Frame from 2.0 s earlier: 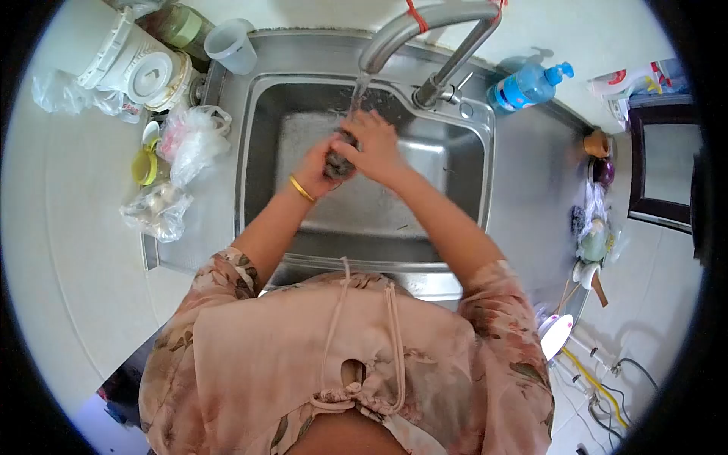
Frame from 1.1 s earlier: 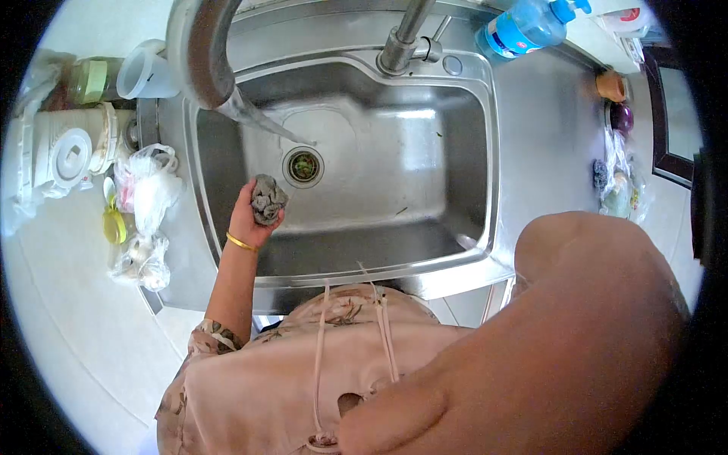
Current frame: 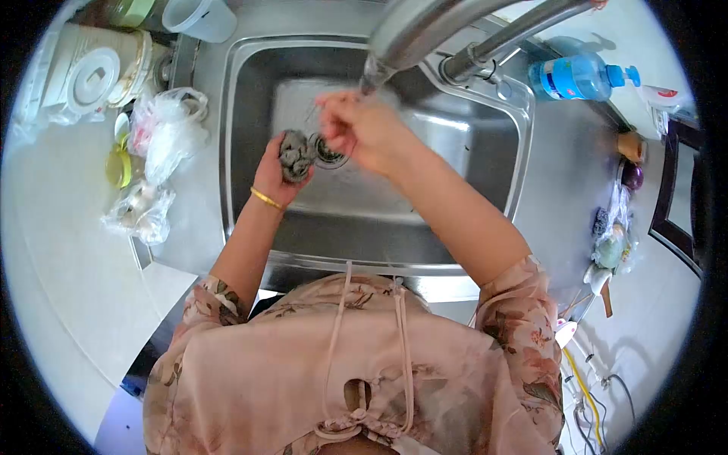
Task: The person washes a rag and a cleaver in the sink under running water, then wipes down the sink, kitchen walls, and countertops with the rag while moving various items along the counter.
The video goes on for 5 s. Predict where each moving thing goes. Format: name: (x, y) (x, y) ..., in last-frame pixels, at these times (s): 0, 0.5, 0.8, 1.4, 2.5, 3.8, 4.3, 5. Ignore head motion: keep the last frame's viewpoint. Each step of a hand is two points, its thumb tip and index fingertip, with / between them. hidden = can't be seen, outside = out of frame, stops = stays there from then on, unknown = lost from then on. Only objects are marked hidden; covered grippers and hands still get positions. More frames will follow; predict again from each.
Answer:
gray rag: (296, 155) (337, 124) (352, 117) (339, 141) (350, 122) (481, 184) (336, 240) (364, 181)
left hand: (280, 134)/(295, 137) (321, 103)/(340, 102) (325, 111)/(345, 109) (335, 112)/(360, 108) (313, 109)/(334, 101) (390, 140)/(401, 135) (253, 173)/(254, 166) (233, 174)/(207, 144)
right hand: (334, 98)/(321, 103) (348, 84)/(329, 89) (349, 75)/(349, 69) (343, 96)/(358, 76) (368, 110)/(377, 96) (491, 193)/(492, 185) (337, 243)/(341, 232) (361, 188)/(369, 174)

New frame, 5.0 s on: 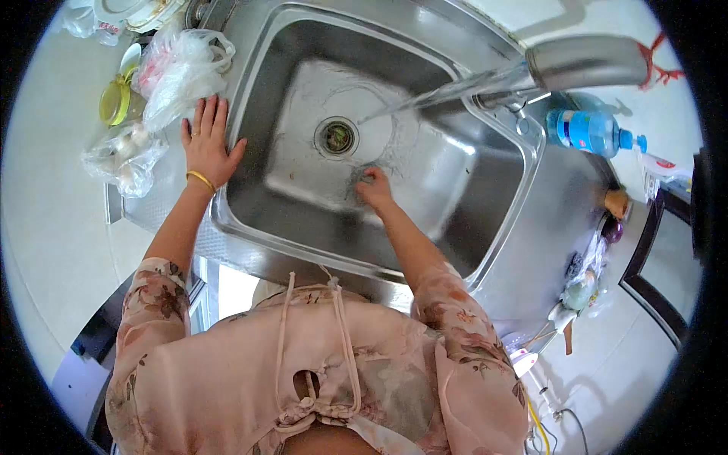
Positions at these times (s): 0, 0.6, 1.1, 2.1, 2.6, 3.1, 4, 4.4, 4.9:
gray rag: (364, 180) (364, 93) (278, 176) (369, 140) (355, 93) (292, 210) (472, 133) (361, 136) (376, 108)
right hand: (360, 186)/(370, 174) (355, 110)/(360, 88) (292, 184)/(279, 172) (370, 155)/(374, 141) (341, 101)/(349, 89) (312, 216)/(304, 202) (469, 151)/(470, 130) (378, 139)/(372, 119) (375, 123)/(384, 117)

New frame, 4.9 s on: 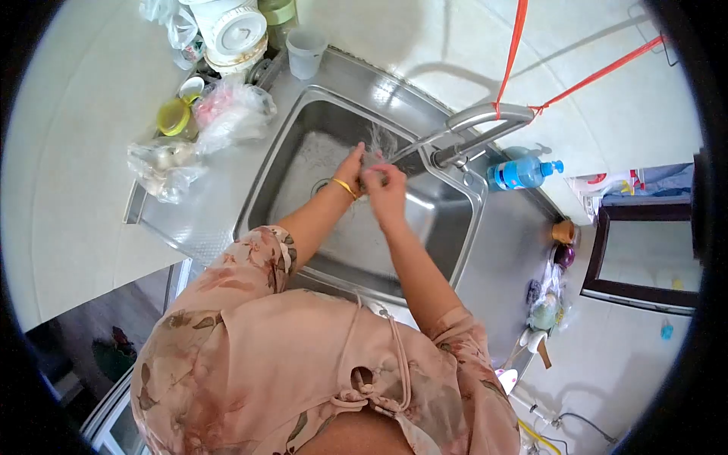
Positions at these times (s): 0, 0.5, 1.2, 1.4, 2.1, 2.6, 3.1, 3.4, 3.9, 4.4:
gray rag: (372, 163) (365, 170) (364, 171) (387, 168) (390, 165) (370, 176) (375, 177) (390, 157) (376, 191) (388, 157)
left hand: (361, 145)/(379, 154) (365, 144)/(385, 152) (356, 143)/(370, 144) (380, 161)/(398, 168) (394, 170)/(397, 151) (375, 148)/(382, 155) (383, 157)/(383, 156) (386, 146)/(399, 155) (381, 152)/(393, 161) (386, 140)/(403, 148)
right hand: (373, 168)/(378, 166) (369, 156)/(378, 155) (364, 167)/(374, 162) (391, 147)/(400, 145) (415, 151)/(407, 149) (372, 151)/(380, 155) (384, 148)/(389, 144) (385, 151)/(401, 139) (385, 153)/(389, 162) (395, 151)/(403, 148)

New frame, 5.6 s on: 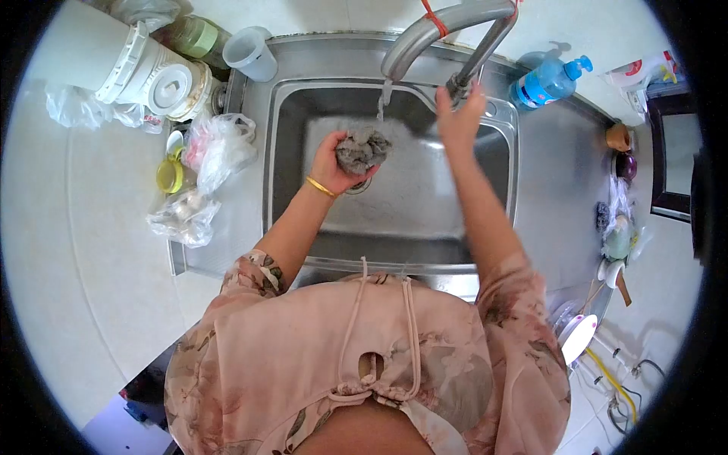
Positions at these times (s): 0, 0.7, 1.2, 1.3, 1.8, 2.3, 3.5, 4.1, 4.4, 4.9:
gray rag: (361, 151) (374, 135) (387, 169) (390, 176) (403, 212) (520, 313) (575, 246) (592, 160) (574, 153) (580, 134)
steel wool scrubber: (602, 217) (602, 217) (602, 217) (602, 217) (602, 217) (602, 217) (602, 217) (611, 183) (589, 120) (613, 148)
left hand: (345, 131)/(366, 130) (357, 121)/(378, 126) (356, 123)/(381, 131) (351, 122)/(376, 126) (407, 184)/(412, 180) (472, 277)/(465, 262) (547, 212)/(553, 187) stops
right hand: (432, 93)/(472, 80) (367, 103)/(366, 122) (348, 173)/(363, 169) (350, 149)/(364, 155) (437, 186)/(428, 175) (568, 327)/(572, 316) (584, 234)/(598, 244) (598, 147)/(610, 151) (581, 141)/(586, 132) (573, 114)/(586, 113)

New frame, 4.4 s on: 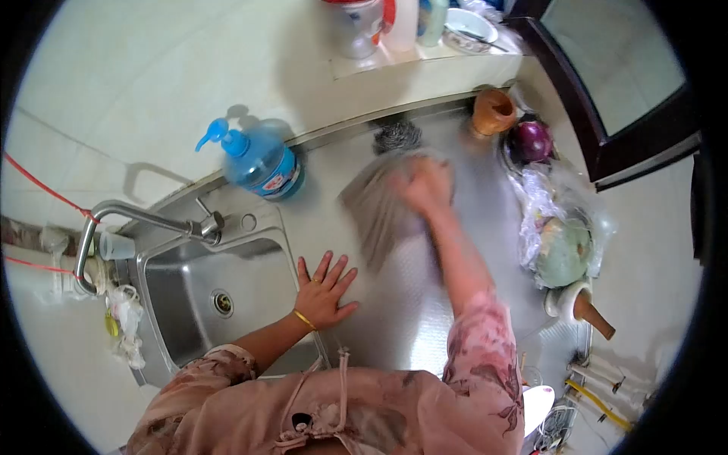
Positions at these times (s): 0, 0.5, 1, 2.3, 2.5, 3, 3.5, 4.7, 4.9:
gray rag: (389, 202) (402, 162) (396, 183) (348, 169) (314, 139) (241, 53) (380, 106) (326, 227) (295, 280)
blue soap pump bottle: (260, 163) (260, 163) (260, 163) (188, 323) (190, 320) (196, 296) (195, 261) (292, 193) (290, 187)
steel wool scrubber: (397, 136) (476, 141) (486, 169) stops
left hand: (355, 305)/(351, 272) (355, 306)/(351, 272) (345, 304)/(331, 267) (170, 330)/(162, 316) (174, 328)/(164, 314) (177, 307)/(162, 291) (175, 270)/(161, 250) (270, 174)/(235, 141) (228, 275)/(216, 256)
right hand: (389, 180)/(407, 156) (371, 147)/(400, 127) (356, 186)/(372, 159) (361, 147)/(362, 147) (297, 139)/(304, 127) (237, 55)/(245, 25) (361, 103)/(388, 85) (319, 264)/(308, 243) (310, 317)/(294, 302)

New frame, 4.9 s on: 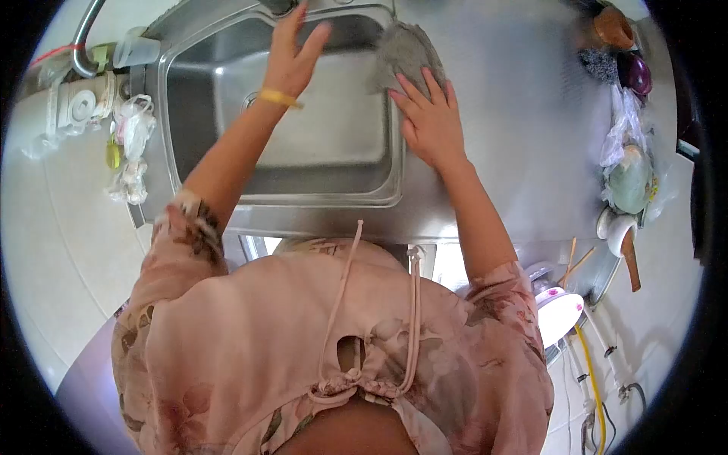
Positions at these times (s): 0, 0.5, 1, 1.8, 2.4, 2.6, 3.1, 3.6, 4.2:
gray rag: (406, 61) (247, 210) (462, 262) (432, 336) (436, 362) (456, 366) hidden hidden hidden
copper-colored cooker pot with black interior: hidden (473, 357) (473, 357) (473, 357) (475, 358) (461, 357) (496, 199) (467, 111) (446, 107)
bowl with white plate cover and chopsticks: (555, 316) (555, 316) (555, 316) (555, 316) (555, 316) (555, 316) (546, 323) (572, 284) (603, 73)
left hand: (321, 28)/(307, 8) (214, 180)/(214, 162) (204, 200)/(204, 180) (347, 298)/(362, 279) (441, 366)/(450, 352) (420, 363)/(430, 349) (415, 220)/(421, 208) (389, 145)/(402, 136) (367, 149)/(380, 124)
right hand: (409, 114)/(395, 89) (245, 224)/(240, 207) (464, 266)/(471, 264) (404, 341)/(416, 340) (434, 362)/(448, 364) (438, 357)/(454, 359) (521, 342)/(524, 326) (548, 291)/(548, 276) (578, 106)/(587, 109)

